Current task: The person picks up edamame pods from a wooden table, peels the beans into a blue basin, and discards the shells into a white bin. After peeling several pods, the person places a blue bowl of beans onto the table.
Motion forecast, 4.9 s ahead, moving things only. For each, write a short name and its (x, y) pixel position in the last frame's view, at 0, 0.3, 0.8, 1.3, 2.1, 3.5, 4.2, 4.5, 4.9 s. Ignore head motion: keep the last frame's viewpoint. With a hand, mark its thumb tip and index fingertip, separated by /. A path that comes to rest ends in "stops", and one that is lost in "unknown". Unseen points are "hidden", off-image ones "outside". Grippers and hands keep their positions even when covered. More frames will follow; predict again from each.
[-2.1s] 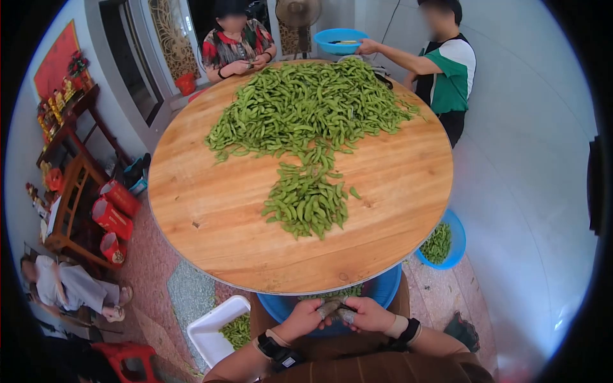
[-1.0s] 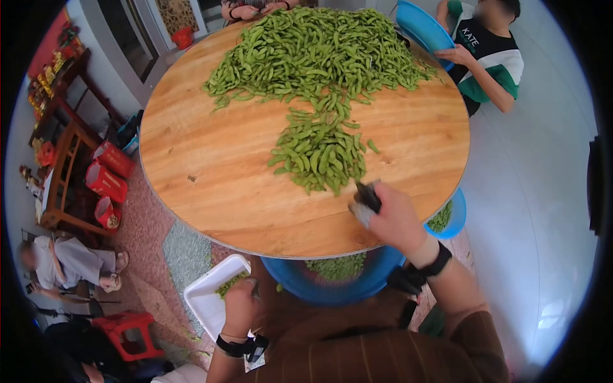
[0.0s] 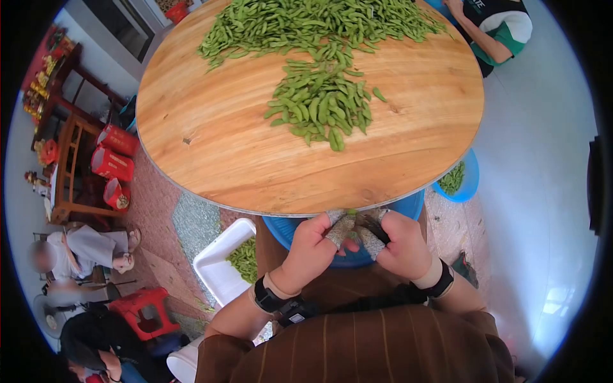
small black peeling knife: (374, 226) (385, 228) (383, 232) (375, 226) (398, 176) (382, 230) (377, 226) (367, 232) (366, 216)
green edamame pod: (351, 214) (360, 219) (363, 231) (355, 244) hidden hidden hidden hidden hidden
green edamame pod: hidden hidden hidden hidden hidden (358, 222) (354, 244) (349, 244) hidden
left hand: (347, 226)/(355, 223) (352, 230)/(360, 224) (351, 236)/(359, 232) (345, 232)/(349, 243) (243, 254)/(241, 241) (350, 235)/(356, 226) (351, 236)/(357, 249) (347, 238)/(346, 251) (266, 249)/(257, 253)
right hand: (372, 239)/(371, 226) (380, 243)/(374, 221) (378, 244)/(363, 229) (363, 237)/(363, 234) (389, 185)/(400, 179) (379, 241)/(365, 225) (363, 240)/(359, 230) (356, 249)/(359, 236) (365, 230)/(364, 216)

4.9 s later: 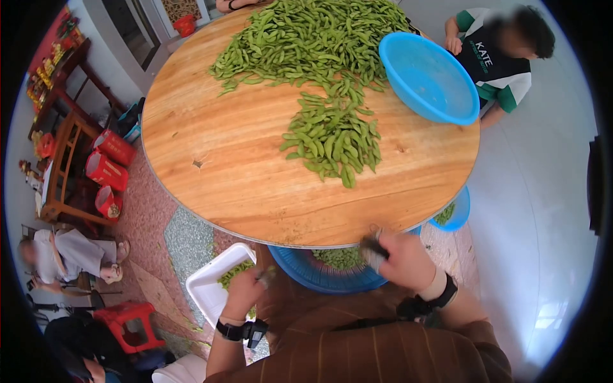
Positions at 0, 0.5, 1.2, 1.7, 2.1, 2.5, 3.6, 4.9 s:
small black peeling knife: (374, 248) (385, 187) (391, 226) (390, 249) (391, 258) (389, 255) (378, 196) (390, 246)
green edamame pod: hidden (372, 184) (371, 241) (369, 243) (371, 254) (368, 264) hidden hidden
green edamame pod: (347, 177) (364, 182) (370, 188) (370, 188) (370, 188) (370, 188) (370, 188) (369, 245)
left hand: (271, 276)/(261, 279) (249, 275)/(247, 268) (356, 246)/(364, 228) (364, 255)/(367, 247) (358, 253)/(369, 259) (360, 260)/(371, 267) (258, 290)/(247, 279) (360, 254)/(360, 246)
right hand: (374, 261)/(372, 249) (379, 198)/(385, 191) (379, 244)/(380, 240) (388, 265)/(375, 239) (382, 267)/(370, 252) (376, 268)/(370, 253) (374, 210)/(380, 197) (384, 259)/(369, 245)

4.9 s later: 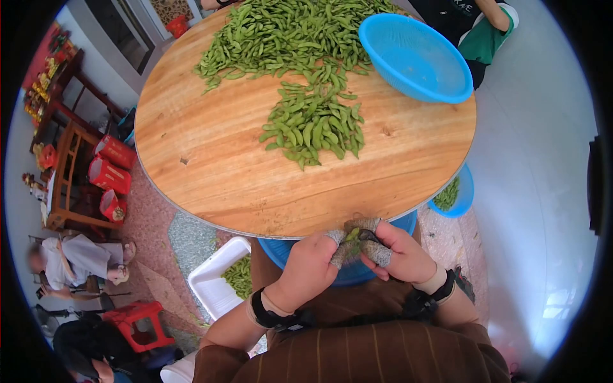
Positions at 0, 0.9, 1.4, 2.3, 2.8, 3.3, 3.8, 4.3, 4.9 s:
small black peeling knife: (371, 236) (374, 247) (356, 254) (355, 250) (354, 251) (369, 124) (373, 205) (363, 219) (375, 237)
green edamame pod: (352, 235) (350, 252) (342, 263) (342, 262) (337, 259) hidden hidden hidden hidden
green edamame pod: hidden hidden hidden hidden hidden hidden (347, 215) (338, 230) (349, 230)
left hand: (341, 244)/(342, 235) (344, 268)/(348, 272) (332, 272)/(337, 277) (336, 273)/(343, 275) (322, 272)/(327, 270) (243, 285)/(231, 281) (333, 244)/(339, 237) (333, 241)/(341, 241) (338, 242)/(344, 229)
right hand: (364, 250)/(349, 234) (366, 261)/(361, 248) (359, 266)/(361, 255) (342, 264)/(348, 250) (361, 260)/(357, 247) (363, 133)/(375, 130) (353, 202)/(352, 208) (354, 236)/(344, 226) (369, 247)/(353, 224)

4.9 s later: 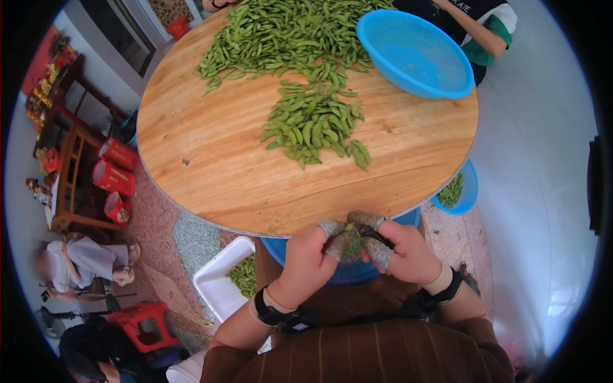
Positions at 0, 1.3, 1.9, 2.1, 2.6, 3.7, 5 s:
small black peeling knife: (375, 235) (377, 241) (368, 240) (366, 240) (373, 236) (373, 251) (377, 199)
green edamame pod: (350, 228) (356, 242) (343, 232) (344, 232) (351, 246) (348, 255) hidden
left hand: (339, 240)/(344, 227) (344, 248)/(349, 244) (338, 243)/(344, 242) (339, 242)/(342, 239) (334, 247)/(349, 256) (336, 263)/(344, 256) (246, 291)/(240, 290)
right hand: (370, 246)/(354, 222) (374, 254)/(357, 243) (364, 256)/(349, 233) (362, 253)/(350, 235) (362, 250)/(353, 242) (362, 260)/(368, 249) (367, 209)/(375, 199)

